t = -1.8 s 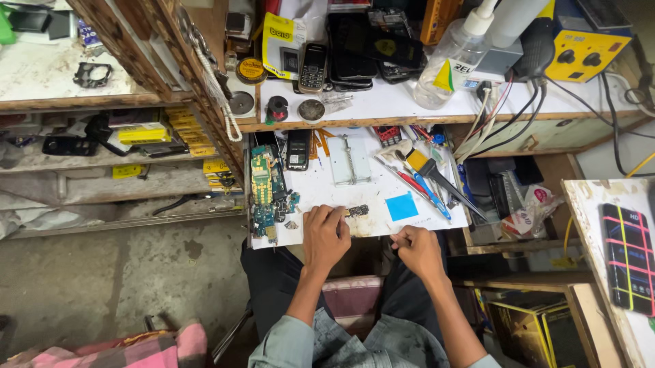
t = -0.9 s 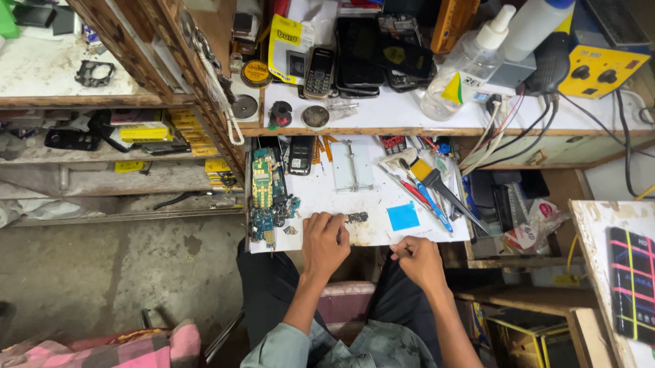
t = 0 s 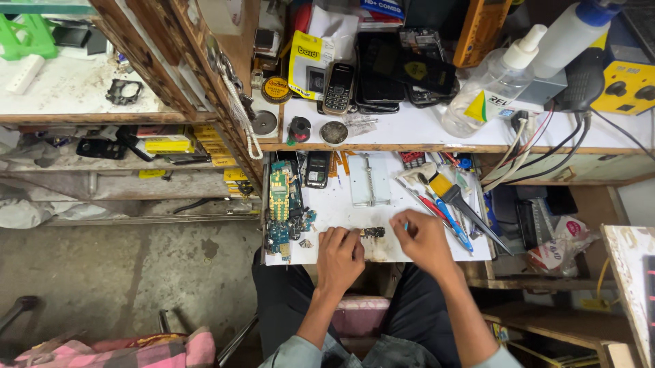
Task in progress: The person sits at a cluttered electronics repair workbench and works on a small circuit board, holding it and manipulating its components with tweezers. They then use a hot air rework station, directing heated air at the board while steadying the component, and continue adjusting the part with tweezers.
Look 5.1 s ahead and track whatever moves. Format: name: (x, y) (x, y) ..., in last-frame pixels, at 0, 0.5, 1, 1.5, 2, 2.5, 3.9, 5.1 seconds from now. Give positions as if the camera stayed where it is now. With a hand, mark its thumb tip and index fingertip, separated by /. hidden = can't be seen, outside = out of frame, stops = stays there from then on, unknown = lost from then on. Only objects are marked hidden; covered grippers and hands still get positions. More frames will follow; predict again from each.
small dark circuit board: (370, 232) (369, 232) (367, 232) (369, 234) (372, 232) (377, 239) (380, 247) (382, 246)
thin metal tweezers: (392, 220) (359, 123) (352, 123) (371, 144) (403, 231) (390, 262) stops
left hand: (356, 242)/(359, 230) (355, 242)/(358, 229) (354, 244)/(357, 232) (356, 245)/(358, 233) (359, 241)/(361, 227) (368, 249)/(368, 241) (370, 253)/(370, 246) (370, 253)/(371, 247)
right hand: (392, 222)/(395, 223) (372, 130)/(368, 119) (362, 124)/(360, 117) (381, 148)/(382, 143) (407, 238)/(407, 235) (395, 272)/(396, 268) stops

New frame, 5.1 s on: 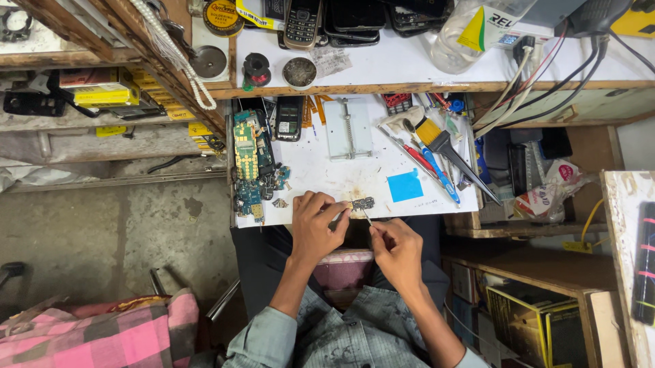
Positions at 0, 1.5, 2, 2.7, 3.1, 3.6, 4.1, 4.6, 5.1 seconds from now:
right hand: (374, 230)/(374, 225) (372, 233)/(373, 228) (365, 232)/(365, 227) (368, 237)/(367, 237) (365, 233)/(366, 230) (365, 233)/(366, 230) (366, 231)/(366, 228) (364, 228)/(365, 225) (366, 233)/(366, 231)

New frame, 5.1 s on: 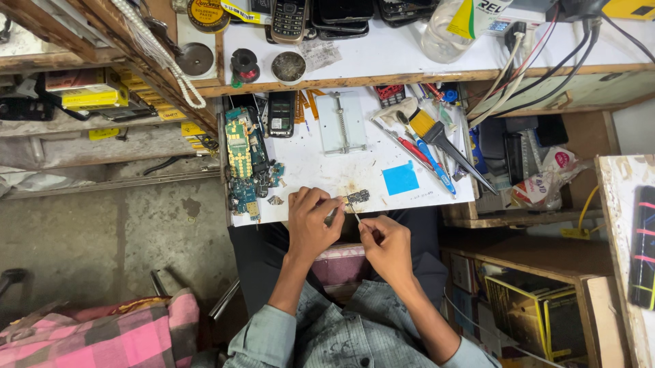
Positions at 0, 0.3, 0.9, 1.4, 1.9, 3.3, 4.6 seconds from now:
thin metal tweezers: (357, 217) (359, 218) (360, 215) (359, 216) (358, 216) (365, 205) (383, 166)
right hand: (362, 227)/(362, 225) (363, 227)/(363, 224) (362, 223)/(363, 220) (362, 226)/(363, 223) (362, 226)/(361, 221) (366, 210)/(365, 203) (387, 173)/(391, 168)

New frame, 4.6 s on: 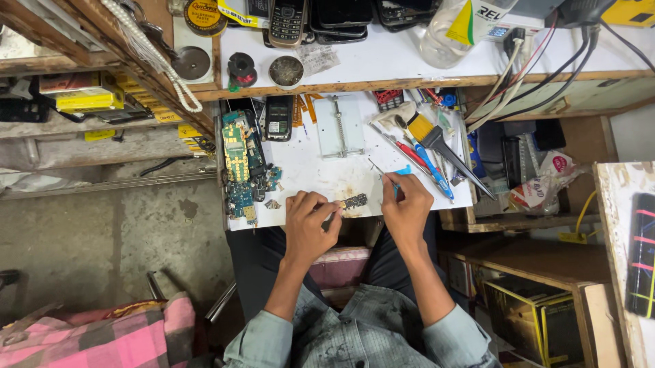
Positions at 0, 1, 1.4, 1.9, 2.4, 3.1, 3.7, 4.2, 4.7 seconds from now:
thin metal tweezers: (381, 172) (378, 186) (366, 220) (363, 219) (358, 222) (357, 225) (356, 225) (355, 223) (359, 219)
right hand: (385, 178)/(389, 174) (382, 192)/(385, 189) (370, 225)/(372, 220) (367, 226)/(368, 222) (361, 228)/(363, 223) (358, 234)/(361, 230) (358, 232)/(359, 229) (358, 231)/(360, 228) (357, 222)/(360, 220)

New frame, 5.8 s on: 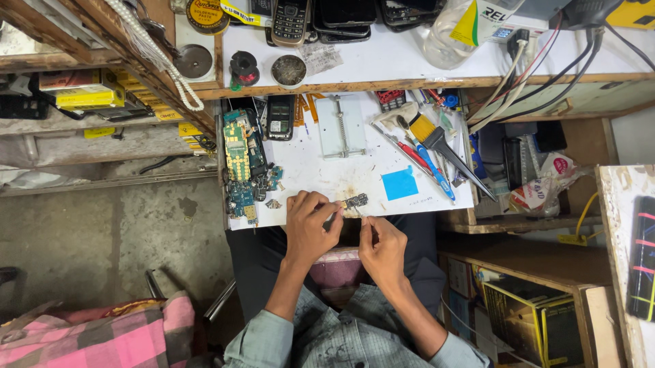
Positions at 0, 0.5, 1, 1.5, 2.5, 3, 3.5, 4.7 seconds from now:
right hand: (365, 219)/(366, 219) (366, 218)/(366, 222) (365, 218)/(365, 221) (366, 219)/(367, 217) (360, 221)/(364, 219) (363, 222)/(367, 226) (362, 221)/(367, 226) (365, 229)/(368, 234)

